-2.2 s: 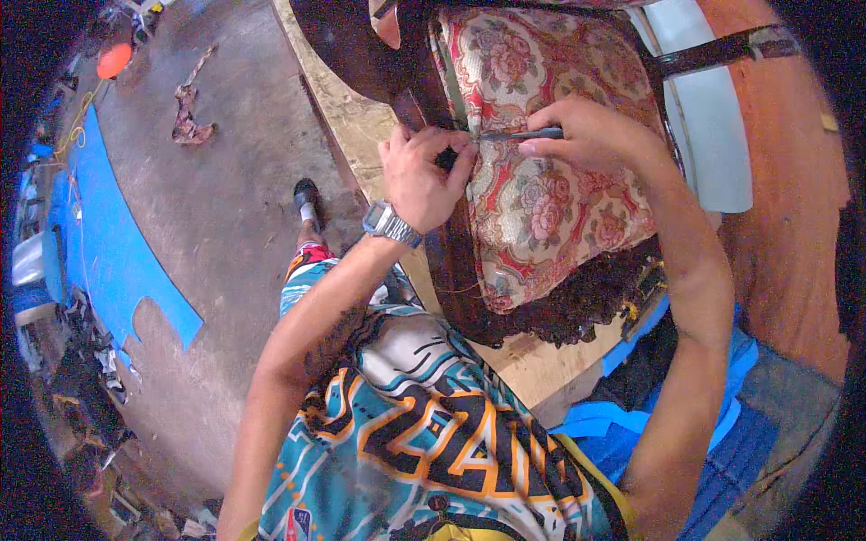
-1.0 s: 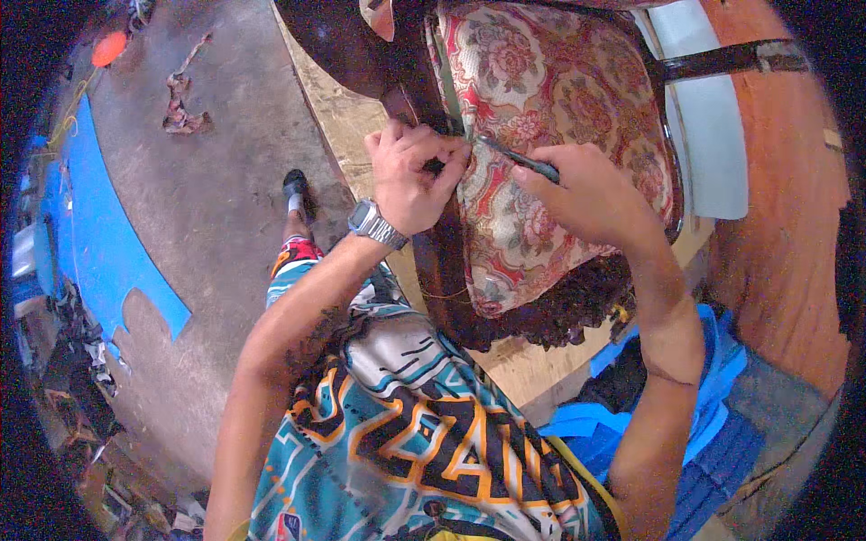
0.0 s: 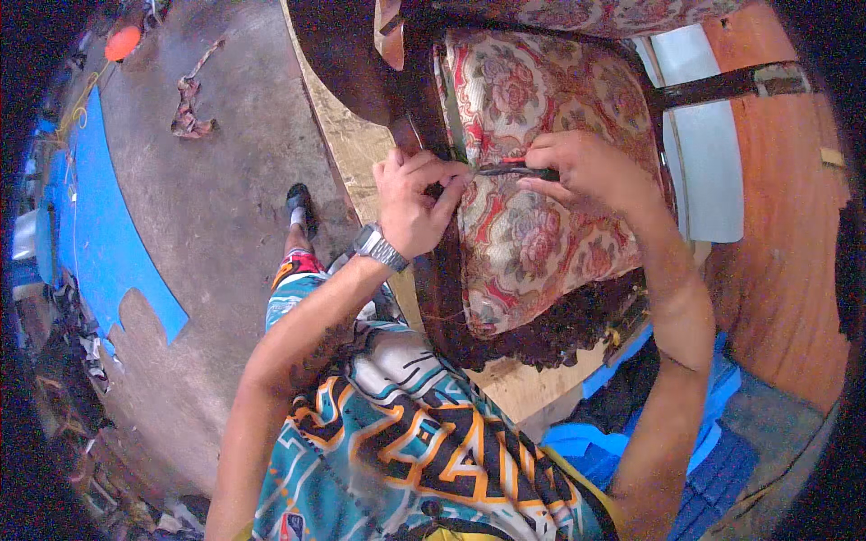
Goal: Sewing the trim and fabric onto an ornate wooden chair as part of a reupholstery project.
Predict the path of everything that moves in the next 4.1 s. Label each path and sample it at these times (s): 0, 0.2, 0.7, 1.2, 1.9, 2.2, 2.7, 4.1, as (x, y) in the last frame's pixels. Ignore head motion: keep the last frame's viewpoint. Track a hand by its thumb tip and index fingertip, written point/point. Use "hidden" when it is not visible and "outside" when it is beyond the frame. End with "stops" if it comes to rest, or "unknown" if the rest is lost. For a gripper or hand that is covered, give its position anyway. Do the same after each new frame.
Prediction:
black-and-red long-nose pliers: (517, 170) (507, 212) (559, 422) (533, 422) (533, 422) (533, 422) hidden hidden
curved needle with yellow thread: (474, 170) (462, 228) (400, 191) hidden hidden hidden hidden (201, 273)
left hand: (462, 182)/(461, 175) (463, 181)/(461, 175) (353, 184)/(356, 174) (353, 163)/(359, 143) outside (459, 154)/(523, 164) (582, 307)/(592, 305) (437, 121)/(456, 113)
right hand: (519, 183)/(536, 166) (523, 234)/(529, 217) (551, 413)/(548, 413) (533, 325)/(530, 326) (477, 528)/(487, 511) outside (89, 409)/(82, 395) (204, 278)/(202, 269)

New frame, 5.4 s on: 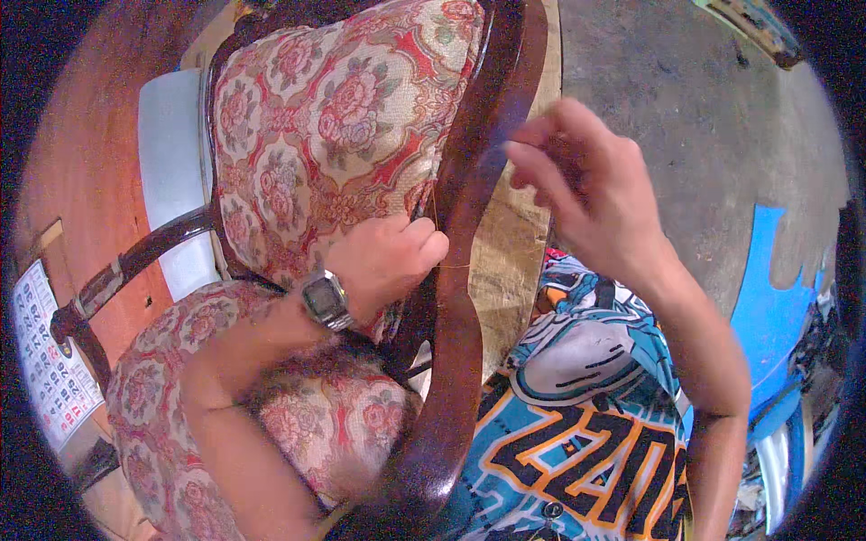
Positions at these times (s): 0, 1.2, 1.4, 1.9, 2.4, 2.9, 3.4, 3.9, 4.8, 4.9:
curved needle with yellow thread: (506, 143) (441, 143) (444, 143) (442, 146) stops
left hand: (417, 258)/(421, 250) (415, 203)/(381, 191) (416, 198)/(387, 189) (406, 212)/(406, 200) (399, 214)/(402, 200) (401, 213)/(402, 203) (410, 227)/(404, 219) (401, 207)/(399, 203) stops
right hand: (526, 147)/(529, 143) (457, 145)/(466, 138) (457, 144)/(466, 138) (452, 148)/(465, 141) (452, 154)/(464, 146) (451, 151)/(464, 143) (451, 147)/(465, 141) (451, 146)/(466, 140) (448, 150)/(460, 139) (452, 158)/(463, 144)

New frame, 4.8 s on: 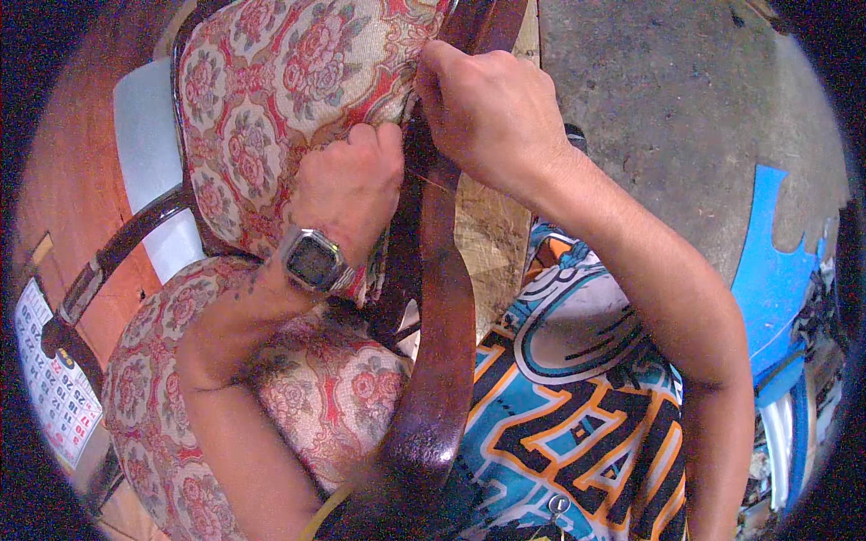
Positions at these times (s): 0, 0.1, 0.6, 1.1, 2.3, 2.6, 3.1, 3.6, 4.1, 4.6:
curved needle with yellow thread: (413, 84) (412, 81) (414, 85) (406, 81) (401, 93) (617, 127) (388, 137) (588, 238) (742, 295) (695, 335)
left hand: (377, 153)/(374, 152) (375, 153)/(373, 152) (372, 159)/(372, 149) (373, 161)/(373, 156) (455, 282)/(506, 204) unknown
right hand: (425, 87)/(439, 75) (430, 96)/(444, 80) (427, 84)/(443, 76) (424, 90)/(441, 85) (435, 100)/(440, 85) (601, 125)/(604, 98) (405, 150)/(399, 124) (551, 273)/(535, 249) (747, 287)/(733, 298) (694, 324)/(692, 333)

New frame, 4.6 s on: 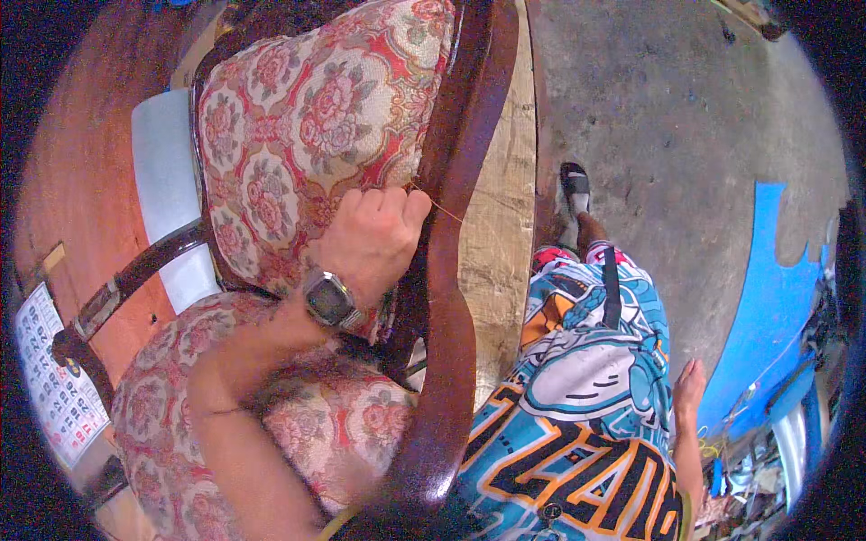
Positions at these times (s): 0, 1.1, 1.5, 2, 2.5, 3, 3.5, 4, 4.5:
curved needle with yellow thread: (693, 368) (723, 260) (702, 237) (746, 205) (766, 217) (766, 208) (764, 211) (762, 203) (798, 223)
left hand: (403, 220)/(407, 214) (673, 271)/(683, 242) (664, 249)/(659, 232) (683, 284)/(668, 272) (604, 107)/(567, 49) (724, 207)/(696, 190) (727, 219)/(687, 183) (715, 171)/(688, 150) (636, 180)/(629, 198)
right hand: (691, 357)/(689, 366) (774, 208)/(764, 255) (767, 191)/(726, 169) (797, 162)/(775, 163) (807, 165)/(805, 200) (816, 157)/(816, 196) (817, 156)/(803, 185) (816, 153)/(802, 192) unknown

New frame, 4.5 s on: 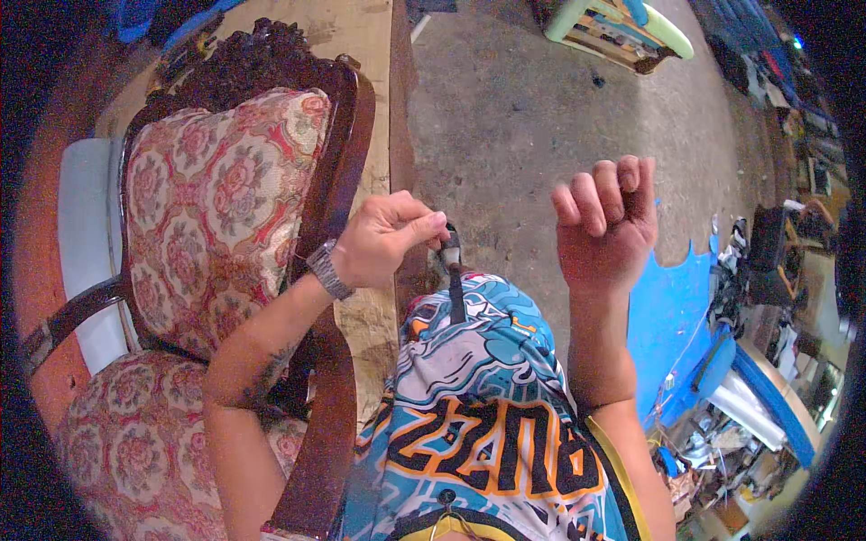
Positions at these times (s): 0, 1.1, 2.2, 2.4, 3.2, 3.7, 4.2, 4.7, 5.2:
curved needle with yellow thread: (568, 216) (572, 282) (294, 220) (295, 232) (301, 238) (299, 247) (297, 251) stops
left hand: (443, 224)/(443, 237) (292, 258)/(291, 240) (279, 290)/(282, 270) (281, 293)/(286, 267) (283, 293)/(293, 269) (280, 295)/(282, 285) (278, 296)/(278, 291) (276, 301)/(274, 296) (281, 298)/(283, 283)
right hand: (655, 162)/(632, 185) (570, 277)/(570, 289) (305, 221)/(308, 211) (299, 225)/(308, 213) (304, 236)/(307, 223) (304, 234)/(314, 228) (309, 250)/(308, 235) (306, 253)/(302, 243) (301, 251)/(292, 235)

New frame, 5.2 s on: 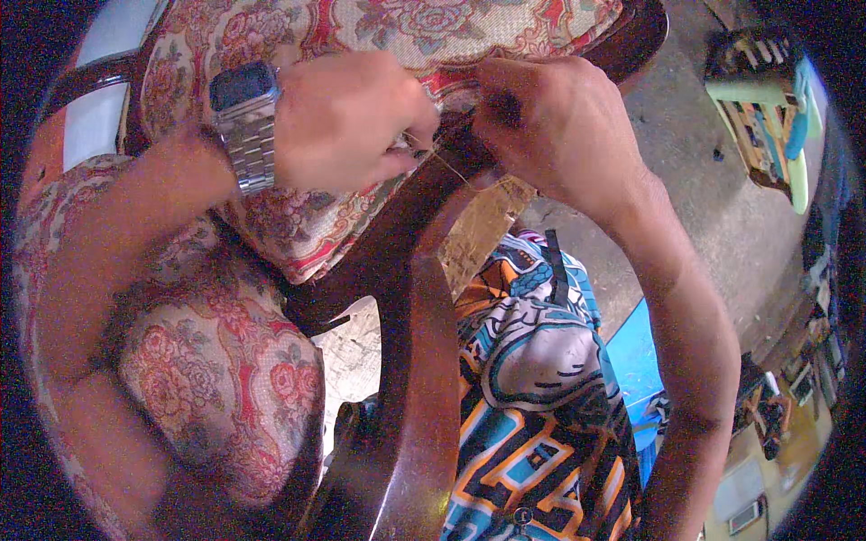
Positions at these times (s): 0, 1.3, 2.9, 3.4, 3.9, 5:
curved needle with yellow thread: (468, 114) (465, 102) (468, 145) (462, 146) (718, 399) (684, 308)
left hand: (400, 163)/(414, 142) (404, 151)/(407, 135) (455, 152)/(448, 138) (468, 126)/(437, 128) (551, 304)/(647, 237) (372, 222)/(370, 209)
right hand: (486, 117)/(477, 86) (494, 109)/(501, 105) (599, 112)/(603, 92) (442, 194)/(450, 161) (722, 416)/(710, 390) (690, 306)/(680, 314)

